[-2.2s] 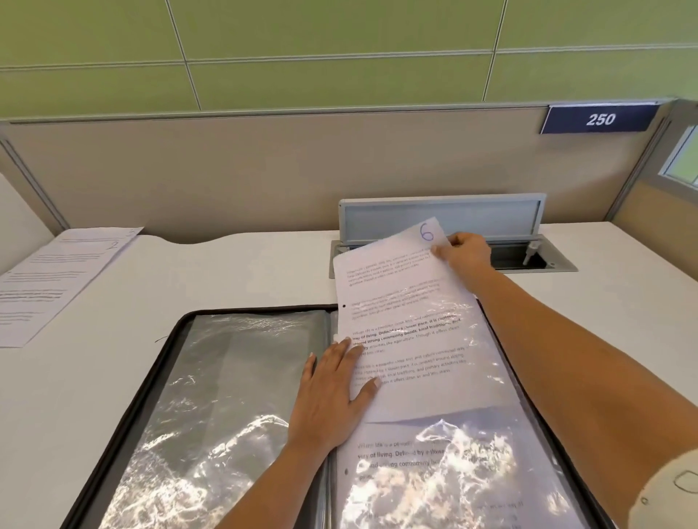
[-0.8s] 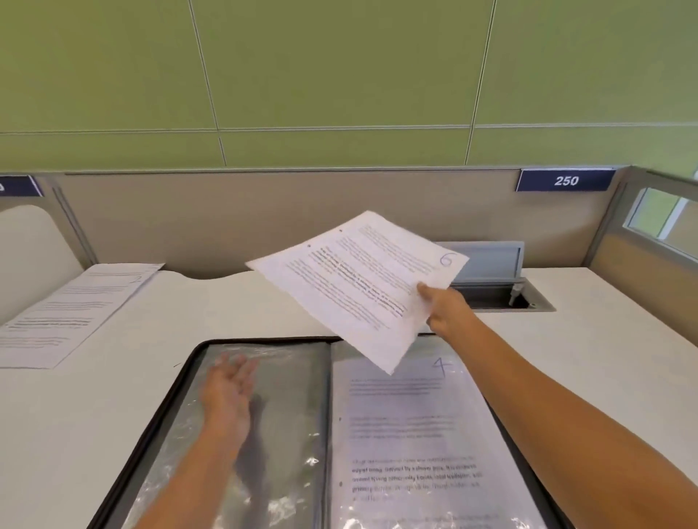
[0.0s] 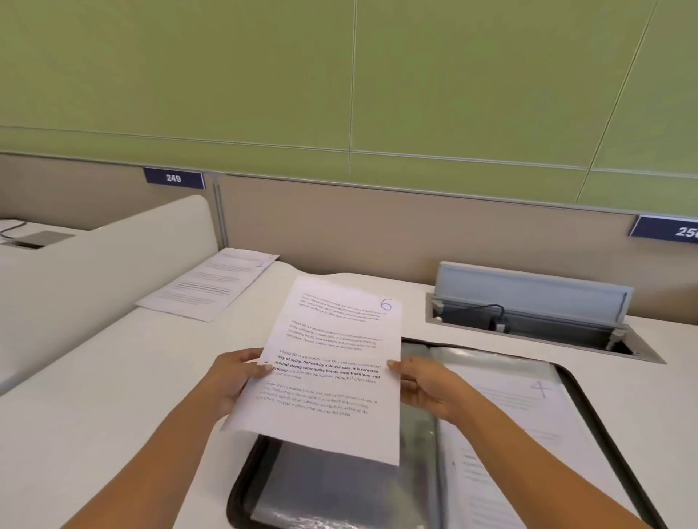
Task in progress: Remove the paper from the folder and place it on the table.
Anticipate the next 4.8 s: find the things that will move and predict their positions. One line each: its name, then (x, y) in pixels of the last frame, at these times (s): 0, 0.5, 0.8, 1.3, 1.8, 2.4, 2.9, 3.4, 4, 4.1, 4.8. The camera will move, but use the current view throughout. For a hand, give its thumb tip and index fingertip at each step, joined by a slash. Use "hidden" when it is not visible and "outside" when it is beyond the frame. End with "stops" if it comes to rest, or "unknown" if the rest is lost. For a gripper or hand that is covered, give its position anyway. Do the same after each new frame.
printed sheet marked 6: (327, 365) (220, 332) (200, 320) (211, 311) (212, 310) (207, 307) (205, 291) stops
clear plastic sleeve: (523, 438) (523, 438) (523, 438) (523, 438) (523, 438) (523, 438) (523, 438) (523, 438) (511, 459) (504, 456) (348, 421)
left hand: (271, 377)/(276, 361) (149, 323)/(155, 308) (130, 304)/(138, 291) (156, 304)/(157, 294) (162, 312)/(163, 301) (170, 316)/(169, 305) (228, 345)/(229, 333) (352, 381)/(345, 361) (424, 411)/(404, 387) (434, 399)/(414, 380) (443, 407)/(421, 370)
right hand: (386, 367)/(382, 366) (240, 346)/(245, 339) (211, 320)/(219, 315) (209, 306)/(219, 300) (213, 305)/(214, 301) (234, 311)/(234, 317) (341, 355)/(338, 353) (505, 454)/(584, 454) (532, 458)/(535, 441) (518, 443)/(521, 422) (452, 434)/(445, 430)

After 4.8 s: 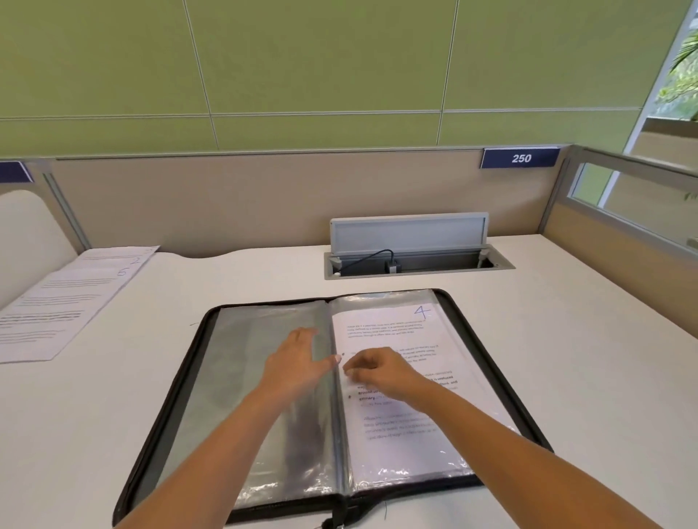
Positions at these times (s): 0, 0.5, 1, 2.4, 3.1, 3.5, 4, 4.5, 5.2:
printed sheet marked 4: (409, 387) (409, 387) (409, 387) (409, 387) (409, 383) (400, 345) (402, 337) (397, 325) (388, 282)
clear plastic sleeve: (262, 393) (262, 372) stops
left hand: (337, 350)/(316, 323) (360, 347)/(344, 321) (368, 338)/(351, 312) stops
right hand: (347, 373)/(342, 370) (410, 329)/(416, 311) (398, 320)/(412, 289) (375, 283)/(382, 299) (384, 305)/(385, 306) (390, 274)/(389, 272) (411, 271)/(419, 265) (405, 284)/(420, 277) (401, 258)/(412, 254)

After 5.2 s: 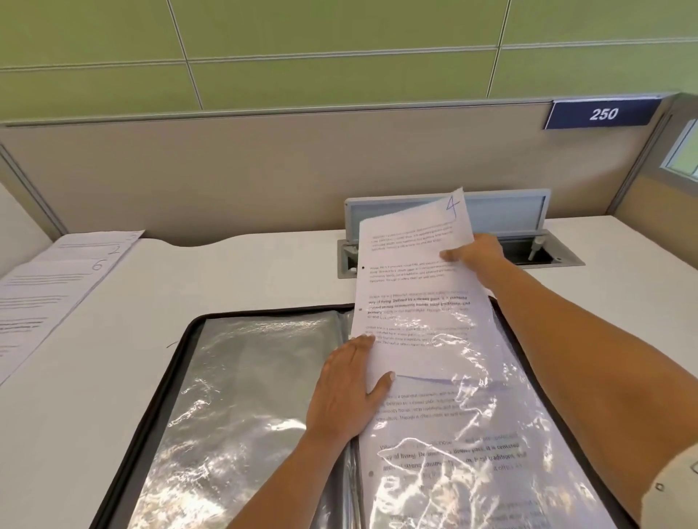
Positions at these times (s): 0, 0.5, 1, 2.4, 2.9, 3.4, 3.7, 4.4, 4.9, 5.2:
printed sheet marked 4: (420, 289) (429, 167) (390, 267) (117, 337) (20, 350) (30, 345) (37, 345) (32, 345) (11, 332) (11, 332)
left hand: (392, 371)/(374, 330) (391, 375)/(379, 333) (264, 335)/(279, 331) outside outside outside outside outside (129, 409)/(144, 383) (235, 434)/(239, 394)
right hand: (438, 256)/(451, 249) (454, 172)/(468, 174) (443, 244)/(441, 234) (145, 384)/(153, 361) outside/(17, 365) (4, 379)/(29, 357) outside/(21, 361) (31, 378)/(40, 378) (264, 371)/(268, 361) (433, 401)/(478, 374)

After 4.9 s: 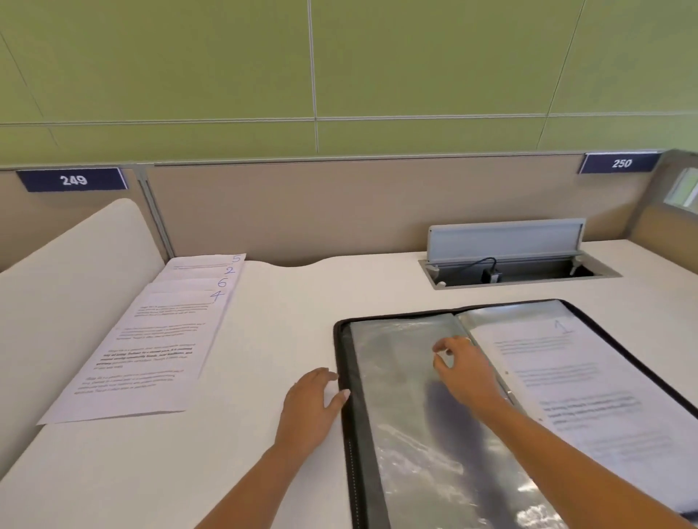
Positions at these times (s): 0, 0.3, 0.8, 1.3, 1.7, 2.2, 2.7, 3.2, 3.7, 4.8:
clear plastic sleeve: (583, 393) (583, 393) (583, 393) (575, 401) (461, 420) (409, 411) (389, 419) stops
left hand: (345, 384)/(338, 368) (433, 399)/(419, 372) (490, 418)/(443, 381) (464, 409)/(439, 387) (460, 332)/(455, 343) (426, 325)/(407, 343) (510, 375)/(482, 349) (521, 375)/(495, 343) (525, 374)/(495, 343) (533, 374)/(496, 343)
right hand: (437, 354)/(433, 348) (561, 373)/(586, 353) (585, 377)/(603, 352) (568, 378)/(555, 355) (567, 355)/(521, 352) (527, 398)/(515, 392) (555, 328)/(549, 317) (540, 333)/(542, 308) (538, 333)/(519, 308) (525, 320)/(515, 319)

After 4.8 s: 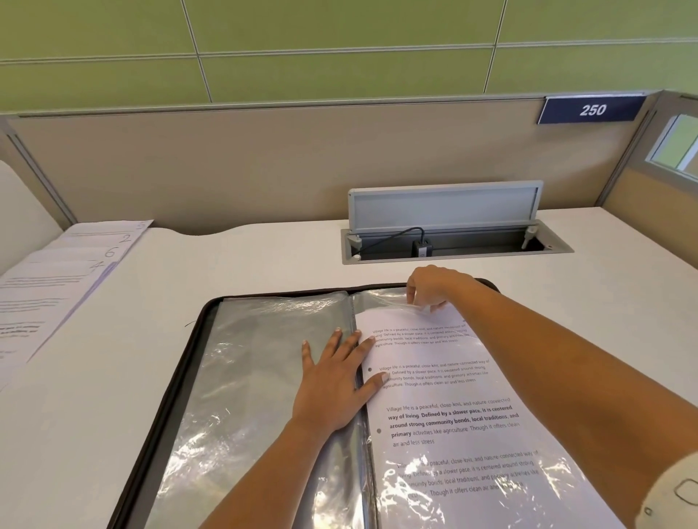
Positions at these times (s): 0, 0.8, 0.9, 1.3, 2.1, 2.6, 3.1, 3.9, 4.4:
printed sheet marked 1: (458, 412) (446, 359) (440, 338) (440, 347) (434, 326) (426, 306) (408, 243) (377, 253) (335, 378)
left hand: (386, 373)/(372, 331) (385, 373)/(370, 329) (386, 373)/(371, 329) (388, 374)/(372, 330) (389, 374)/(371, 330) (385, 370)/(372, 329) (386, 371)/(372, 328) (286, 326)/(287, 315) (264, 365)/(271, 355)
right hand: (421, 303)/(414, 302) (423, 257)/(418, 255) (427, 246)/(421, 242) (451, 269)/(468, 256) (434, 261)/(453, 262) (439, 262)/(449, 258) (432, 197)/(436, 195) (429, 239)/(429, 234) (388, 305)/(385, 295)

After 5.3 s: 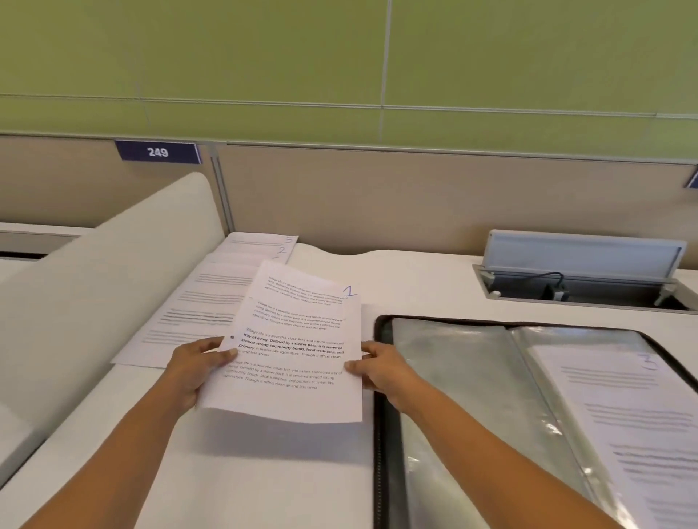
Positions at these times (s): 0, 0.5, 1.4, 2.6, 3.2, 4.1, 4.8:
printed sheet marked 1: (292, 344) (194, 345) (184, 341) (225, 331) stops
clear plastic sleeve: (616, 420) (616, 420) (616, 420) (616, 420) (616, 420) (508, 447) (474, 441)
left hand: (238, 357)/(236, 345) (131, 360)/(133, 343) (190, 359)/(181, 339) (496, 416)/(477, 378) (519, 435)/(474, 394) (528, 330)/(503, 322) (570, 412)/(539, 380)
right hand: (345, 368)/(344, 352) (252, 366)/(259, 345) (236, 353)/(231, 351) (621, 409)/(642, 387) (645, 442)/(690, 414) (582, 432)/(581, 441) (624, 414)/(617, 401)

